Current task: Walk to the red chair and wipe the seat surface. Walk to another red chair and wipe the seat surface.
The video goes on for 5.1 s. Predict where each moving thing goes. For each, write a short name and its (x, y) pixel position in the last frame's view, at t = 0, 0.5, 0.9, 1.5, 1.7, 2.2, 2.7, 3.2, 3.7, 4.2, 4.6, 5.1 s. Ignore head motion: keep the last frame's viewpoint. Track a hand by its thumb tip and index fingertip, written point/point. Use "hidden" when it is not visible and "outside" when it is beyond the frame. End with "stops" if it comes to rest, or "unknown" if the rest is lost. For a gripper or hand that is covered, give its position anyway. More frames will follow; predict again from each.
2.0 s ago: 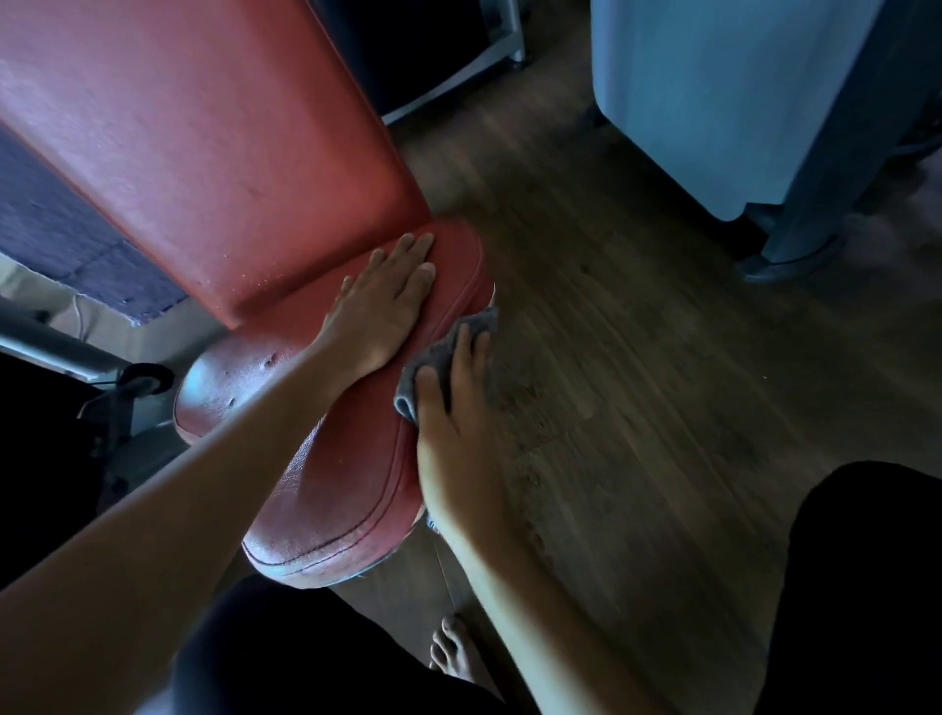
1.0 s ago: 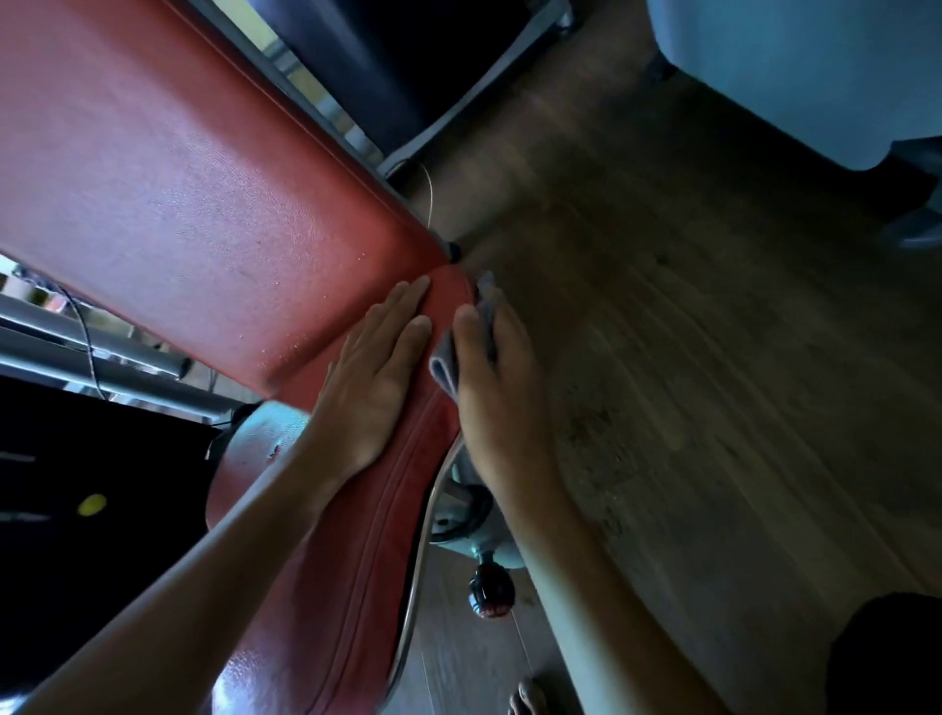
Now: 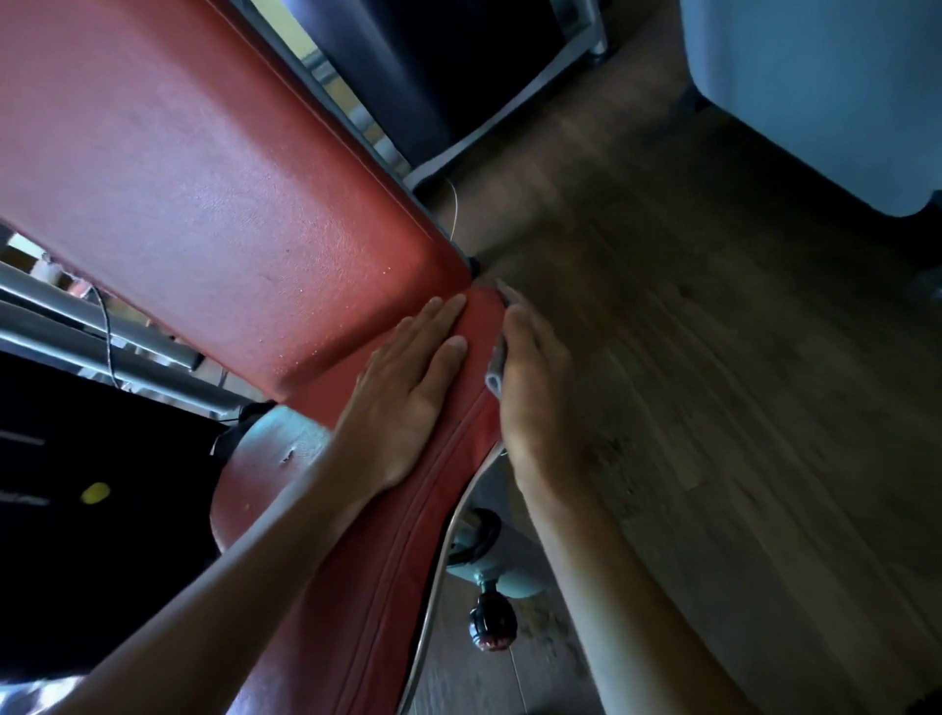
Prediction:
gray cleaning cloth: (502, 345) (507, 378) (442, 408) (312, 514) (333, 500) (339, 492) (342, 486) (333, 485) outside hidden hidden hidden
left hand: (457, 338)/(462, 287) (465, 337)/(463, 294) (316, 420)/(327, 400) (257, 489)/(268, 439) (250, 490)/(271, 440) (256, 487)/(268, 435) (258, 486)/(270, 435) (261, 482)/(275, 434) outside unknown
right hand: (510, 306)/(491, 281) (512, 330)/(501, 299) (386, 460)/(410, 403) (213, 535)/(269, 451) (247, 539)/(316, 439) (249, 537)/(301, 436) (279, 503)/(295, 443) (283, 490)/(287, 437) outside unknown

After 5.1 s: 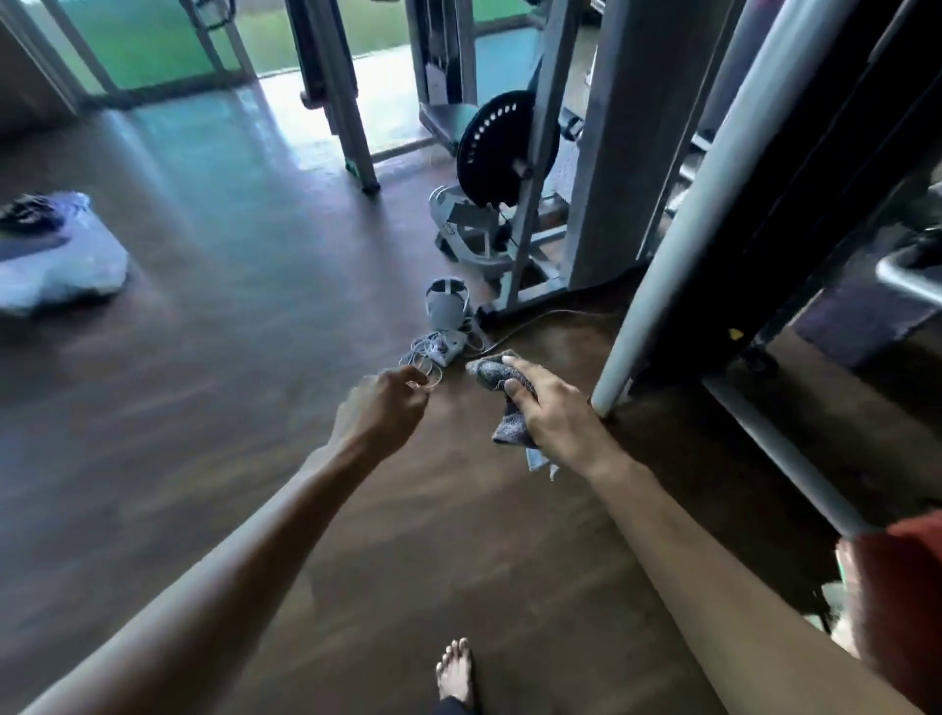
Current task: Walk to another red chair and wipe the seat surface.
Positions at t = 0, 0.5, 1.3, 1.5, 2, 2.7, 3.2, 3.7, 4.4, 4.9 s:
gray cleaning cloth: (511, 401) (494, 259) (630, 101) (668, 83) (772, 66) (918, 46) outside outside outside outside
left hand: (424, 388)/(434, 381) (438, 256)/(447, 256) (596, 87)/(603, 92) (644, 64)/(649, 72) (753, 55)/(756, 62) (893, 30)/(889, 39) outside outside outside outside
right hand: (507, 379)/(503, 355) (493, 243)/(496, 233) (633, 89)/(640, 88) (674, 70)/(682, 70) (782, 55)/(791, 56) (927, 35)/(931, 43) outside outside outside outside

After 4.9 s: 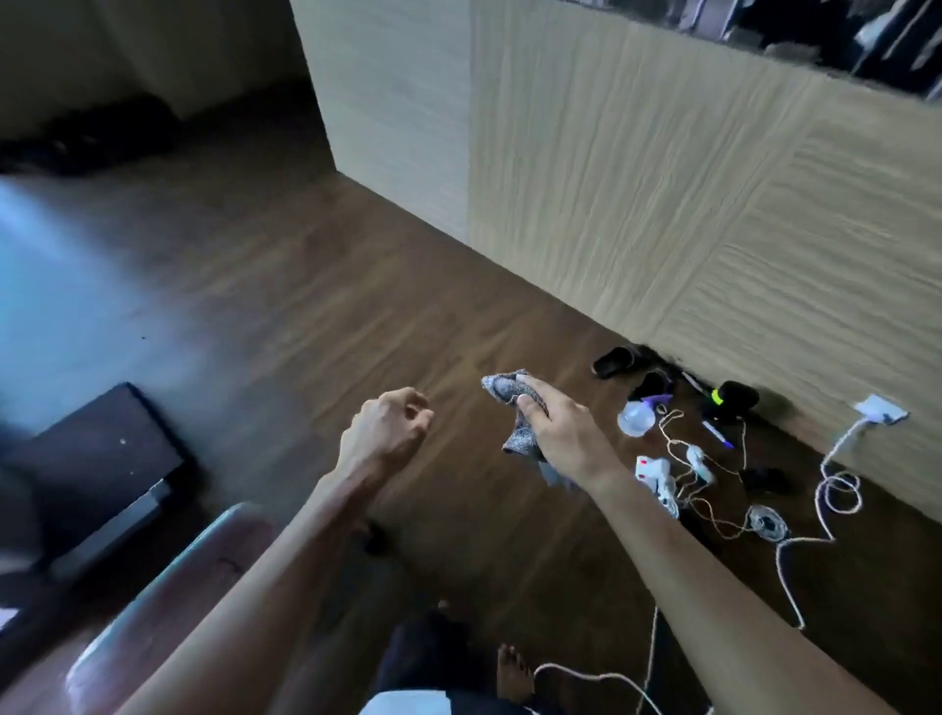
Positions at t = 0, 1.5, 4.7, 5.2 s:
gray cleaning cloth: (521, 414) (213, 521) hidden hidden
left hand: (428, 410)/(435, 404) (249, 578)/(237, 593) unknown
right hand: (523, 396)/(518, 374) (217, 527)/(203, 541) unknown

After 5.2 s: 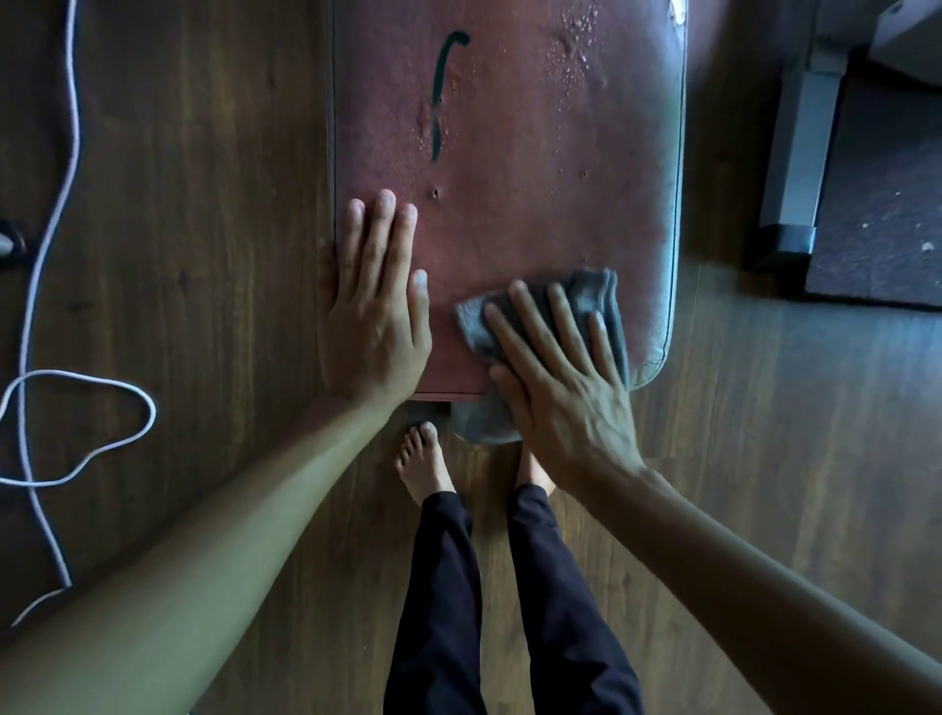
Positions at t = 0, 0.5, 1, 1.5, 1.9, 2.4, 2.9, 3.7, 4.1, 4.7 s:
gray cleaning cloth: hidden (593, 294) (578, 225) (613, 177) (613, 140) (598, 80) (600, 61) (536, 196) (514, 246) (443, 238)

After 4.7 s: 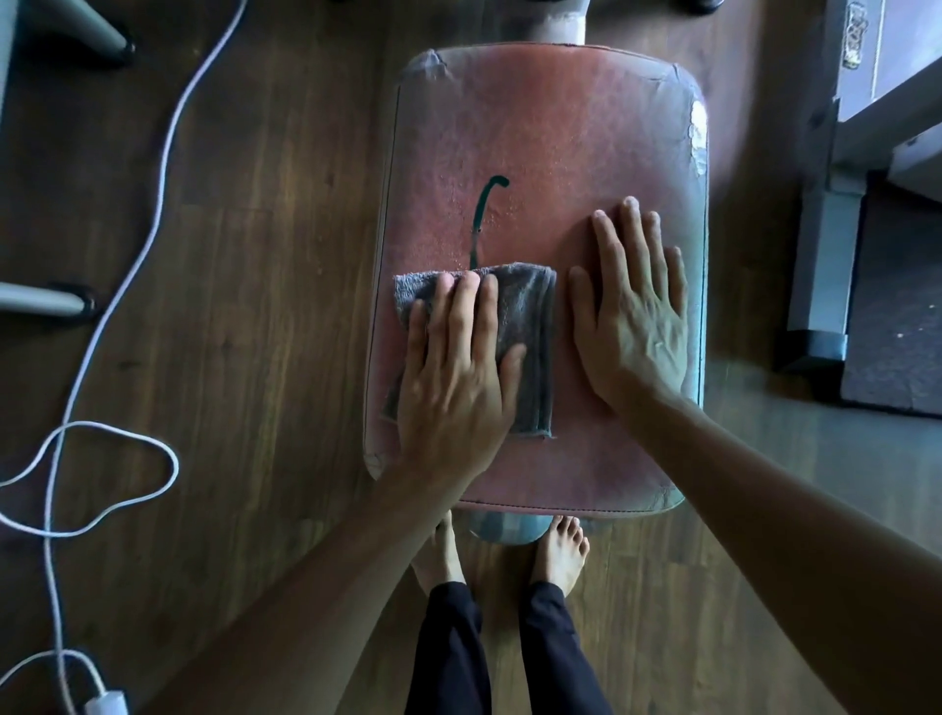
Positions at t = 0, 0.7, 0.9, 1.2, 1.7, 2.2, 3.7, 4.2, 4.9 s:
gray cleaning cloth: (473, 349) (472, 340) (475, 361) (473, 339) (476, 317) (481, 262) (446, 198) (465, 214) (485, 233)
left hand: (508, 340)/(475, 283) (506, 332)/(480, 270) (511, 359)/(480, 298) (513, 336)/(479, 277) (515, 314)/(487, 252) (517, 264)/(492, 201) (472, 195)/(417, 151) (507, 209)/(465, 154) (415, 289)/(396, 243)
right hand: (587, 267)/(610, 210) (589, 266)/(614, 211) (587, 268)/(611, 213) (585, 268)/(610, 212) (604, 213)/(618, 176) (608, 188)/(631, 138) (606, 187)/(628, 139) (607, 188)/(628, 139) (442, 234)/(442, 181)

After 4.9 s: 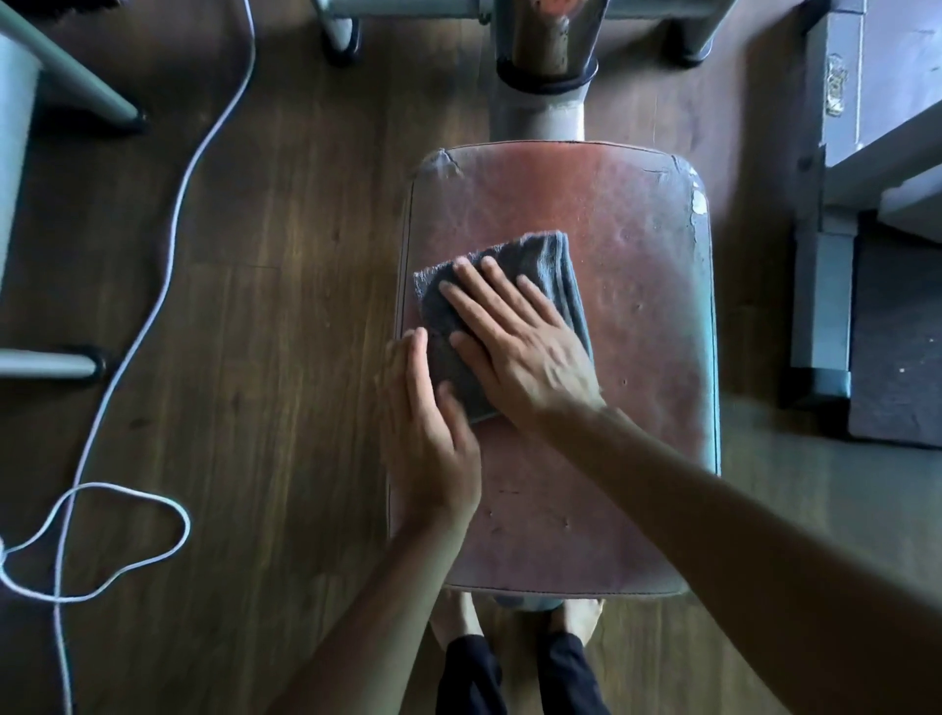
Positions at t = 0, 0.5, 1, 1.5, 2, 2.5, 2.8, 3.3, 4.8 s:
gray cleaning cloth: (500, 324) (620, 226) (648, 494) (669, 403) (669, 381) (705, 594) (694, 539) (694, 512) (693, 431)
left hand: (435, 383)/(415, 335) (508, 395)/(477, 338) (504, 391)/(477, 337) (597, 374)/(572, 335) (590, 358)/(562, 326) (648, 422)/(635, 372) (657, 425)/(639, 375) (664, 429)/(641, 379) (662, 328)/(653, 272)
right hand: (460, 328)/(457, 275) (568, 213)/(596, 154) (596, 486)/(616, 421) (635, 404)/(631, 338) (630, 387)/(649, 320) (701, 614)/(746, 554) (734, 537)/(725, 481) (732, 513)/(723, 453) (714, 431)/(703, 388)

